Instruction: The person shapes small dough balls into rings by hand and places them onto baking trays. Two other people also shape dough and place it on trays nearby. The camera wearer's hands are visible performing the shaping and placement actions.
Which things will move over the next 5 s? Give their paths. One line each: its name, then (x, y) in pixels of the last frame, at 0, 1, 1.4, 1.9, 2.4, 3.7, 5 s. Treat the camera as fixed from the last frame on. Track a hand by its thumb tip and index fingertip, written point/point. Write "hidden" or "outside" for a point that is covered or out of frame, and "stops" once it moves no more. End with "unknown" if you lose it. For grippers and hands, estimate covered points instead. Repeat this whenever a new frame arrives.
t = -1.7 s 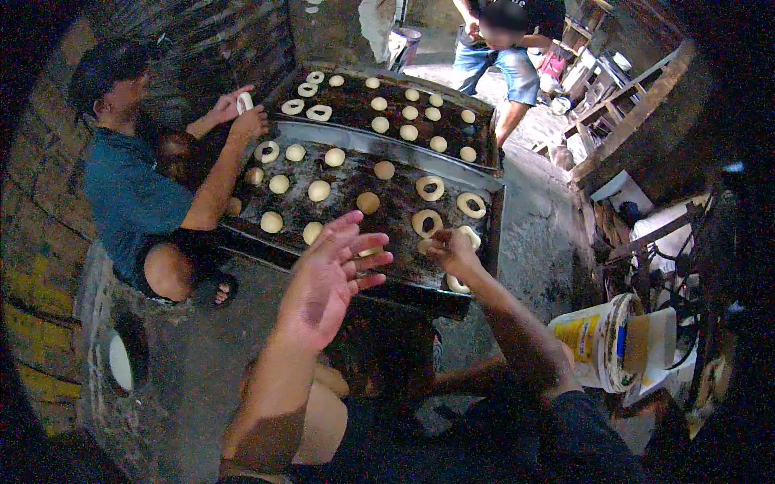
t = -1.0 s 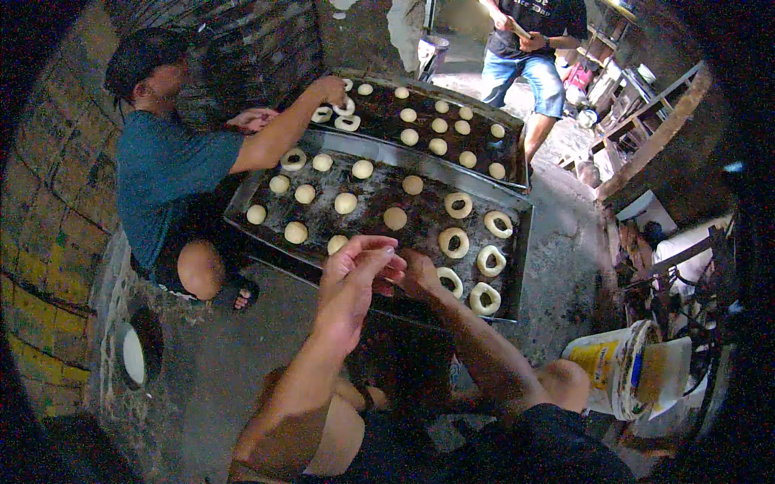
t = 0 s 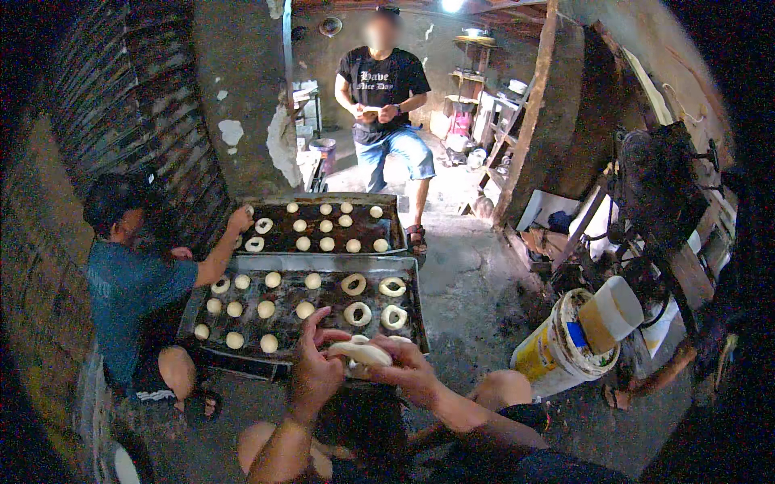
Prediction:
dough piece shaped into a ring: (360, 353) (315, 329) (311, 347) stops
dough piece shaped into a ring: (305, 310) (305, 310) (305, 310) (300, 328) (346, 337) (315, 308) (309, 313)
dough piece shaped into a ring: (312, 281) (312, 281) (312, 281) (312, 281) (312, 281) (312, 281) (317, 331)
left hand: (351, 357)/(340, 314) (252, 329)/(259, 329) (253, 333)/(255, 328) (278, 337)/(265, 323) (344, 346)/(326, 320) (243, 331)/(260, 329) (313, 345)/(308, 325)
right hand: (375, 362)/(372, 342) (315, 324)/(317, 323) (319, 333)/(319, 326) (295, 328)/(298, 311) (355, 344)/(359, 311) (316, 295)/(315, 297) (312, 339)/(316, 298)

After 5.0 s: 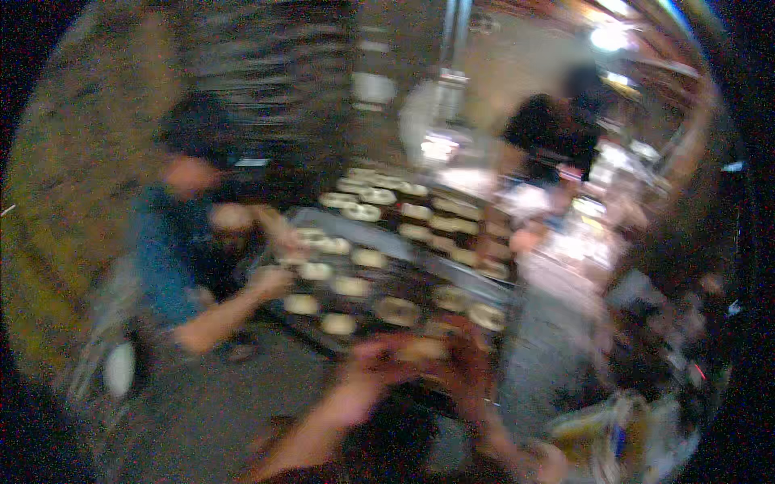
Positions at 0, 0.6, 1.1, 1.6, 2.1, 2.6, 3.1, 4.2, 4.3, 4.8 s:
dough piece shaped into a ring: (420, 350) (473, 392) (478, 396) (418, 362) (425, 275) (417, 282) stops
dough piece shaped into a ring: (338, 323) (338, 323) (338, 323) (338, 323) (338, 323) (337, 327) (460, 381) (419, 389) (418, 377) (364, 308)
left hand: (412, 367)/(415, 340) (465, 392)/(462, 339) (444, 364)/(474, 349) (370, 333)/(387, 319) (402, 381)/(403, 366) (380, 369)/(380, 353) (448, 398)/(451, 368) (381, 350)/(416, 332) (375, 340)/(399, 336) (409, 378)/(398, 339)
right hand: (415, 361)/(438, 314) (480, 409)/(490, 376) (487, 390)/(502, 344) (477, 340)/(464, 334) (430, 275)/(434, 268) (351, 322)/(357, 305) (461, 395)/(492, 347) (429, 404)/(425, 373) (453, 368)/(440, 348) (365, 308)/(369, 305)

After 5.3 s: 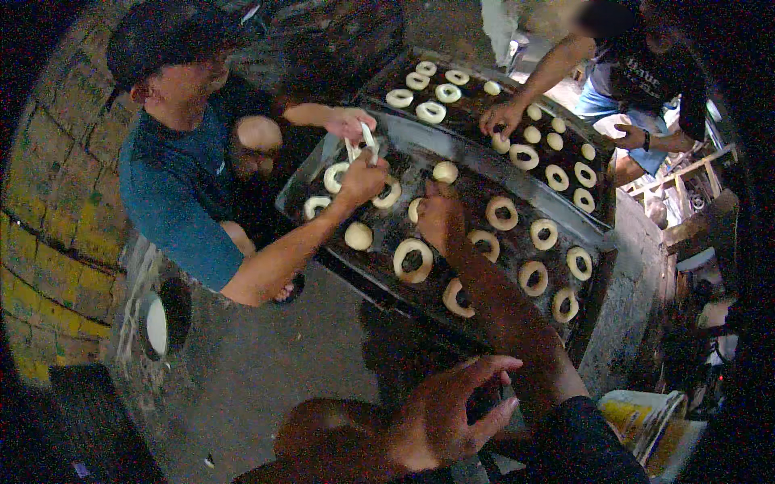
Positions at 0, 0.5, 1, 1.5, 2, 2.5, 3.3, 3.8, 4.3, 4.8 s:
dough piece shaped into a ring: (418, 211) (475, 304) (563, 367) (556, 359) (509, 339) (491, 311) (436, 217) stops
left hand: (511, 403)/(514, 361) (479, 324)/(456, 282) (573, 389)/(579, 355) (540, 386)/(555, 319) (412, 318)/(454, 273) (398, 319)/(454, 285) (479, 385)/(476, 343) (523, 397)/(525, 362) (529, 390)/(529, 352) (510, 367)/(489, 344)
right hand: (424, 219)/(426, 209) (491, 311)/(511, 263) (570, 395)/(604, 363) (596, 451)/(609, 354) (560, 422)/(548, 319) (532, 320)/(512, 273) (460, 247)/(464, 229) (495, 368)/(499, 367) (487, 352)/(492, 351) (506, 389)/(499, 368)

